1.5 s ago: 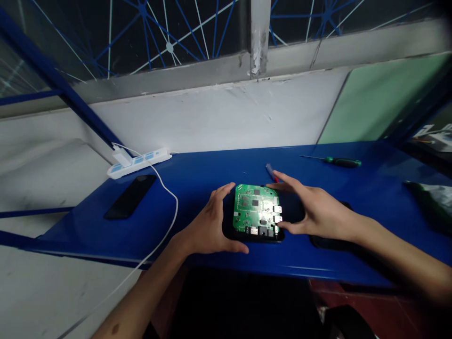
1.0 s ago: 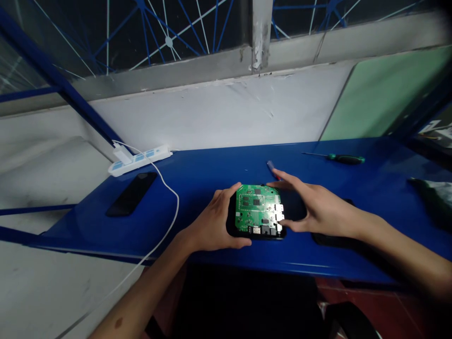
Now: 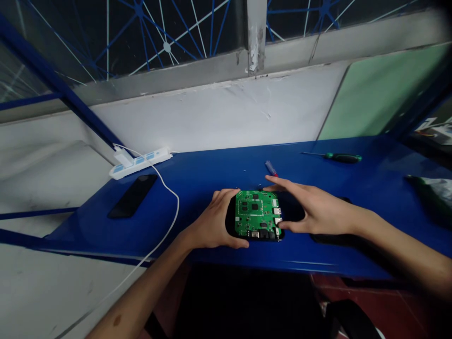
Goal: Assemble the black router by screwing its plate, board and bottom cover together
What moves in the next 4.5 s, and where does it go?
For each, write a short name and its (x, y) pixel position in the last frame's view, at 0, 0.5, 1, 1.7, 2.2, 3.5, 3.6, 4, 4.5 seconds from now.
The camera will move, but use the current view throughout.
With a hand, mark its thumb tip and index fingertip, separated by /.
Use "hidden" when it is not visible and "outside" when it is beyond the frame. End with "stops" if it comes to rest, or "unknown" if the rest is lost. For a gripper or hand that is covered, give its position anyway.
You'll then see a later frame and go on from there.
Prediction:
green circuit board: (258, 215) (258, 213) (258, 213) (258, 217) (258, 218) (257, 217) (257, 217) (258, 230) (258, 230)
black router shell: (255, 220) (256, 221) (256, 220) (256, 221) (256, 222) (255, 221) (255, 220) (258, 237) (258, 237)
left hand: (248, 251)/(244, 191) (250, 253)/(242, 188) (250, 252)/(243, 187) (250, 253)/(243, 193) (249, 253)/(246, 208) (251, 250)/(246, 209) (251, 250)/(246, 209) (252, 257)/(248, 203) (323, 262)/(307, 200)
right hand: (282, 227)/(266, 177) (283, 227)/(266, 177) (283, 226)/(266, 177) (282, 226)/(263, 184) (281, 224)/(262, 186) (280, 207)/(266, 185) (280, 207)/(267, 185) (284, 196)/(272, 180) (313, 161)/(294, 156)

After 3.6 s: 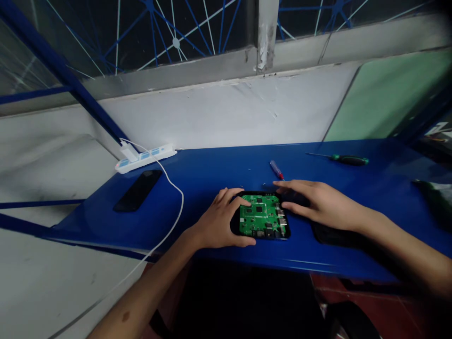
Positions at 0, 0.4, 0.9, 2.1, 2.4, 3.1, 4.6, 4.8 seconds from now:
green circuit board: (262, 216) (263, 229) stops
black bottom cover with metal plate and label: (337, 234) (337, 234) (337, 234) (275, 201) (267, 192) stops
black router shell: (261, 218) (264, 235) stops
left hand: (254, 248)/(250, 208) (255, 254)/(252, 202) (327, 263)/(312, 201) (264, 232)/(265, 172) (258, 221)/(255, 168) (257, 222)/(253, 169) (256, 220)/(257, 170) (263, 221)/(267, 169)
right hand: (285, 206)/(272, 184) (290, 195)/(278, 179) (321, 162)/(301, 156) (307, 207)/(291, 162) (286, 229)/(283, 164) (283, 222)/(285, 162) stops

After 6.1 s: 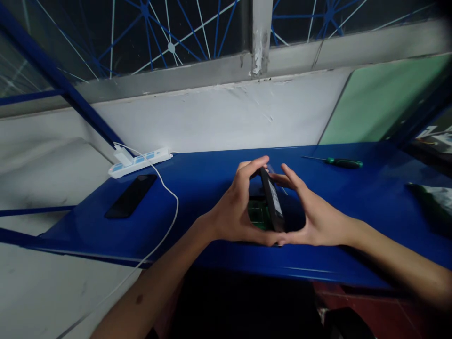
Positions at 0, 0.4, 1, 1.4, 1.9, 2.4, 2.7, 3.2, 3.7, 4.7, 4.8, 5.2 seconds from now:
black bottom cover with metal plate and label: (273, 200) (264, 200) (261, 204) (260, 204) (260, 203) (258, 216) (258, 218) (257, 219) (258, 218) (257, 219) stops
left hand: (285, 250)/(269, 162) (269, 243)/(244, 159) (250, 233)/(245, 170) (251, 233)/(246, 175) (252, 236)/(245, 177) (250, 250)/(247, 183) (249, 253)/(251, 190) (251, 254)/(251, 191) (250, 254)/(252, 196) (254, 246)/(248, 196) (254, 247)/(248, 196) (250, 243)/(250, 201)
right hand: (281, 247)/(285, 165) (280, 240)/(286, 163) (277, 235)/(283, 167) (278, 234)/(284, 170) (277, 236)/(283, 170) (281, 250)/(270, 176) (281, 252)/(266, 183) (280, 251)/(267, 182) (282, 253)/(265, 185) (277, 247)/(262, 191) (277, 247)/(263, 191) (277, 207)/(271, 185)

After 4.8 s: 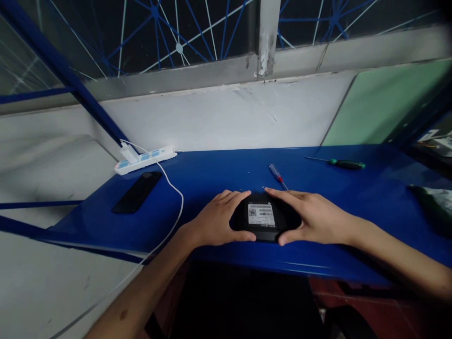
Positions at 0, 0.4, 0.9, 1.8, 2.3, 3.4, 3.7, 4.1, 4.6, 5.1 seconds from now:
screwdriver with clear and red handle: (278, 176) (278, 176) (279, 176) (277, 163) (274, 164) (289, 176) (289, 178) (286, 181) (290, 176) (283, 174)
left hand: (258, 242)/(252, 194) (254, 239)/(254, 199) (258, 240)/(255, 196) (260, 253)/(257, 202) (262, 254)/(257, 198) (263, 256)/(254, 198) stops
right hand: (281, 243)/(267, 189) (281, 204)/(275, 183) (276, 171)/(277, 165) (282, 158)/(292, 152) (278, 161)/(289, 154) (298, 161)/(299, 151) (296, 162)/(296, 153) (293, 165)/(293, 155) (296, 162)/(297, 151) (294, 163)/(300, 155)

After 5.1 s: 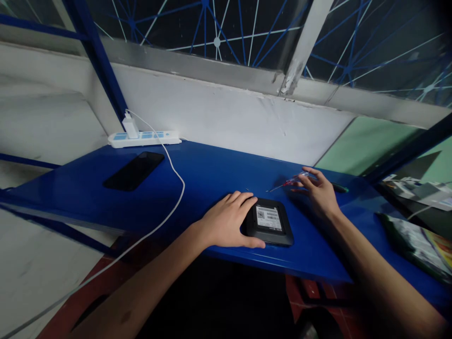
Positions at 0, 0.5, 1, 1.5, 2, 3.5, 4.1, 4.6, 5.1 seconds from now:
screwdriver with clear and red handle: (288, 183) (288, 182) (291, 189) (291, 200) (290, 201) (291, 202) (287, 203) (285, 202) (278, 186)
right hand: (299, 175)/(303, 169) (298, 175)/(303, 169) (300, 175)/(299, 167) (295, 183)/(289, 174) (292, 185)/(286, 177) (291, 185)/(285, 177) (287, 186)/(281, 178) (286, 187)/(280, 178) (293, 177)/(294, 172)

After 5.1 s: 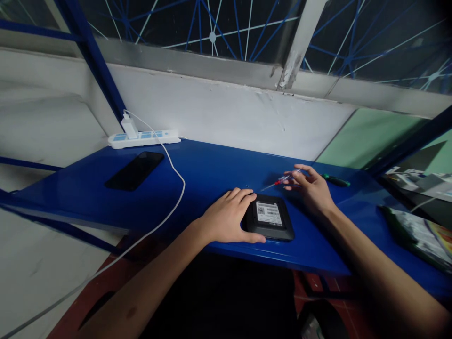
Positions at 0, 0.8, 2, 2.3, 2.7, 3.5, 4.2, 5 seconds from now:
screwdriver with clear and red handle: (278, 182) (273, 180) (272, 194) (273, 193) (273, 191) (273, 191) (274, 192) (280, 185)
right hand: (293, 173)/(294, 167) (284, 177)/(289, 174) (283, 180)/(281, 176) (283, 179)/(281, 176) (284, 179)/(283, 176) (285, 179)/(284, 175) (285, 179)/(284, 175) (292, 171)/(289, 167)

